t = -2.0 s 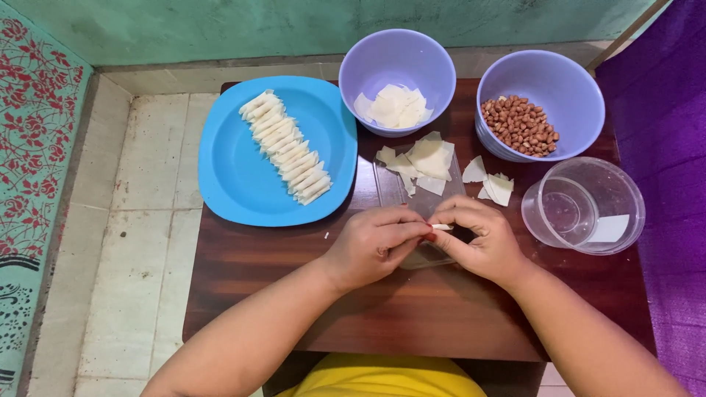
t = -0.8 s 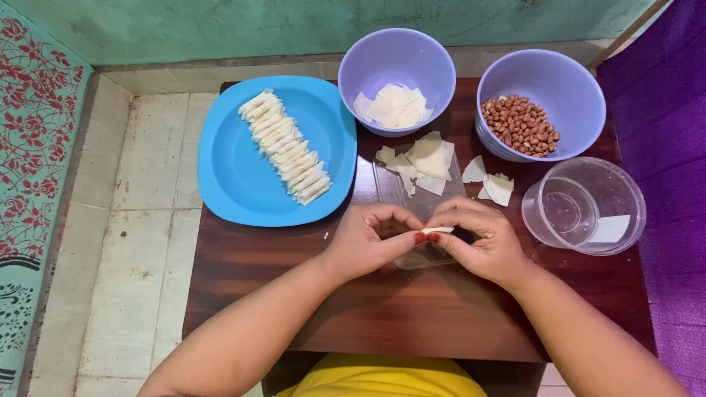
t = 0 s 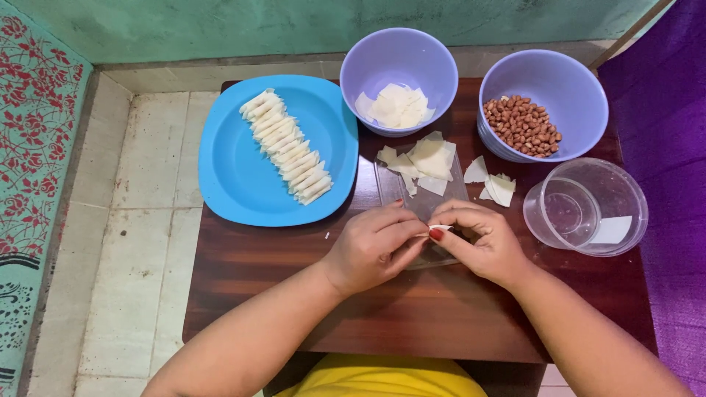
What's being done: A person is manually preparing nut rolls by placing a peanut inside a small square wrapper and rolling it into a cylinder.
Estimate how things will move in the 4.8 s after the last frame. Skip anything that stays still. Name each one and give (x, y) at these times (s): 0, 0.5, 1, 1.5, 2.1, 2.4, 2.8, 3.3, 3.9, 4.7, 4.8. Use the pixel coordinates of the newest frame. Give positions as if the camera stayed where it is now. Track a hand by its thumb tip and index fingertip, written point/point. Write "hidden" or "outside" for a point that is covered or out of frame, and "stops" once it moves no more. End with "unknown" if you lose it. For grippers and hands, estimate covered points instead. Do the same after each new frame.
small white nut roll: (438, 228) (438, 234) (441, 234) (438, 235) (436, 233) (436, 232) (431, 226) (334, 140) (268, 96) stops
left hand: (427, 237)/(430, 230) (422, 232)/(425, 233) (423, 236)/(426, 219) (420, 238)/(425, 218) (424, 240)/(428, 221) (423, 241)/(431, 230) (420, 232)/(428, 222) (325, 149)/(338, 144) (260, 113)/(269, 105) (257, 114)/(267, 98) (252, 110)/(264, 93)

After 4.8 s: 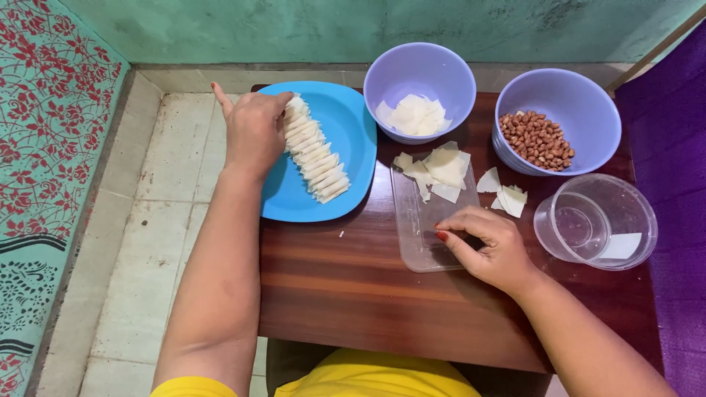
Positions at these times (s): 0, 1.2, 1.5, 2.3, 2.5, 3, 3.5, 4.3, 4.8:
square white wrapper: hidden hidden hidden hidden hidden (439, 227) (438, 236) (431, 244) (429, 243)
torn pale wrapper piece: hidden hidden hidden hidden hidden hidden (440, 226) (446, 201) (445, 177)
stack of white wrapper sheets: (415, 116) (431, 122) (421, 123) (413, 111) stops
left hand: (278, 113)/(290, 98) (421, 137)/(413, 113) (410, 114)/(411, 102) (429, 178)/(433, 180) (428, 176)/(433, 179) (424, 233)/(429, 225) (424, 238)/(430, 225) (421, 230)/(419, 227) (419, 226)/(425, 226)
right hand: (439, 230)/(436, 230) (441, 231)/(436, 230) (444, 231)/(438, 230) (478, 200)/(473, 190) (482, 199)/(475, 190) (467, 210)/(455, 209) (456, 225)/(453, 214) (466, 207)/(464, 206) (465, 185)/(458, 171)

